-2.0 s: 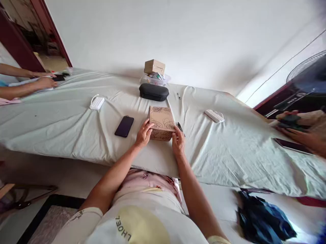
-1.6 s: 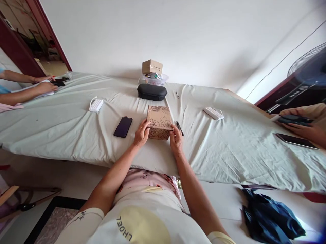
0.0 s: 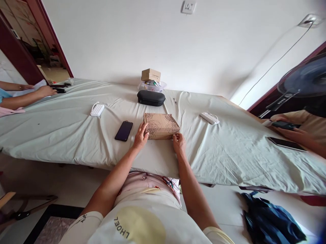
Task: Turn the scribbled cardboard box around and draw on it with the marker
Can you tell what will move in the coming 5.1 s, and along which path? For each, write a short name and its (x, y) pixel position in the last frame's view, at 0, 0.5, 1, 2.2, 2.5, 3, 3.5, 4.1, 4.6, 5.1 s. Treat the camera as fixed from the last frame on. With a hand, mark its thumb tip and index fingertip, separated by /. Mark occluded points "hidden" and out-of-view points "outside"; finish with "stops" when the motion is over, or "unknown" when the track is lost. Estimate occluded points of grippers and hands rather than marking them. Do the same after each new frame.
left hand: (148, 132)/(148, 124) (146, 135)/(143, 133) (145, 130)/(143, 124) (146, 133)/(142, 127) (145, 129)/(142, 124) (150, 132)/(147, 124) (159, 138)/(158, 129) (150, 133)/(152, 126) (149, 131)/(146, 126) (153, 134)/(146, 123)
right hand: (173, 135)/(175, 133) (171, 139)/(172, 133) (178, 134)/(181, 129) (171, 139)/(174, 131) (176, 134)/(178, 129) (167, 138)/(165, 134) (165, 137)/(162, 132) (173, 135)/(172, 131) (170, 135)/(169, 133) (164, 136)/(164, 136)

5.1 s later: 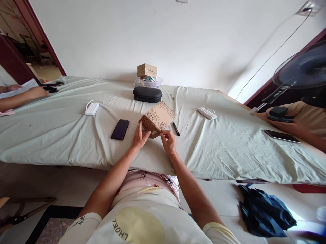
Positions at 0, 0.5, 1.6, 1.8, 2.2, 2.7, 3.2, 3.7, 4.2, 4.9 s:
right hand: (161, 133)/(161, 132) (156, 135)/(154, 134) (155, 136)/(154, 137) (163, 132)/(162, 131) (176, 133)/(178, 127) (175, 129)/(177, 130) (157, 135)/(157, 125) (170, 131)/(172, 122) (157, 140)/(153, 133) (169, 131)/(169, 125)

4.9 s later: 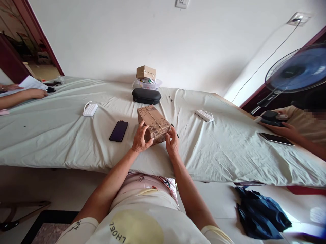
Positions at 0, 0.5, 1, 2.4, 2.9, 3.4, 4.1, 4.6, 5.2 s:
scribbled brown cardboard box: (153, 124) (155, 122) (155, 125) (158, 124) (157, 123) (160, 120) (159, 124) (159, 122) (153, 127)
left hand: (153, 138)/(148, 126) (144, 133)/(141, 128) (140, 134)/(138, 126) (144, 133)/(142, 123) (141, 135)/(141, 135) (142, 129)/(140, 125) (141, 135)/(141, 131) (140, 129)/(139, 127) (142, 129)/(139, 122)
right hand: (167, 133)/(168, 127) (166, 134)/(166, 130) (162, 137)/(161, 130) unknown

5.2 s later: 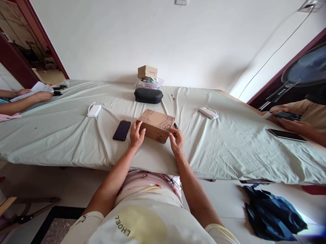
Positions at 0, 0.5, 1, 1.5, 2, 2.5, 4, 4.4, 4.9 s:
scribbled brown cardboard box: (155, 125) (154, 121) (158, 123) (158, 121) (155, 120) stops
left hand: (144, 128)/(141, 122) (155, 135)/(155, 128) (147, 131)/(147, 124) (147, 135)/(146, 135) (148, 130)/(146, 122) (153, 132)/(153, 122) (162, 134)/(147, 121) (160, 133)/(147, 120) (159, 133)/(146, 120)
right hand: (170, 132)/(169, 129) (159, 136)/(157, 129) (171, 131)/(174, 125) (170, 131)/(170, 127) (166, 133)/(168, 133) (164, 133)/(169, 125) (162, 135)/(159, 126) (158, 130)/(157, 127) (160, 127)/(158, 122)

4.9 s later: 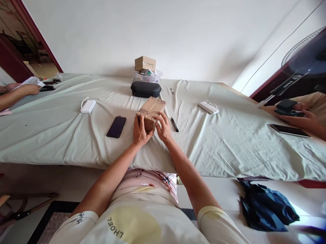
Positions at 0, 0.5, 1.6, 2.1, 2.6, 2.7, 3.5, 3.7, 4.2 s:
scribbled brown cardboard box: (151, 113) (154, 115) (156, 117) (157, 117) (154, 115) (153, 114) (148, 120) stops
left hand: (155, 129)/(141, 116) (152, 134)/(141, 118) (146, 135)/(141, 118) (149, 138)/(141, 119) (137, 125)/(137, 120) (136, 124)/(137, 120) (143, 127)/(137, 117) (147, 131)/(145, 120) (146, 130)/(144, 119)
right hand: (156, 123)/(154, 117) (156, 124)/(155, 117) (168, 125)/(174, 115) (167, 126)/(171, 118) (173, 120)/(174, 116) (174, 120)/(174, 117) (155, 130)/(153, 127) (150, 132)/(148, 128) (164, 123)/(162, 120)

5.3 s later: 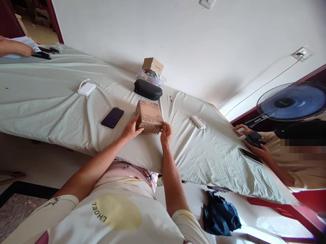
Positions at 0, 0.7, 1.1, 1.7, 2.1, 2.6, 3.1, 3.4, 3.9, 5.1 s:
scribbled brown cardboard box: (149, 117) (150, 114) (148, 112) (149, 112) (148, 113) (154, 115) (155, 115) (156, 115) stops
left hand: (142, 128)/(139, 115) (138, 123)/(139, 117) (137, 121)/(138, 115) (140, 125)/(140, 113) (141, 125)/(141, 114) (146, 126)/(150, 116) (145, 125)/(150, 116) (147, 125)/(148, 114) (151, 126)/(147, 113) (138, 127)/(140, 115)
right hand: (164, 125)/(161, 123) (165, 126)/(164, 124) (160, 128)/(161, 127) (159, 129)/(159, 128) (156, 130)/(157, 131) (161, 125)/(160, 127) (151, 125)/(152, 117) (160, 126)/(161, 118) (150, 129)/(149, 119) unknown

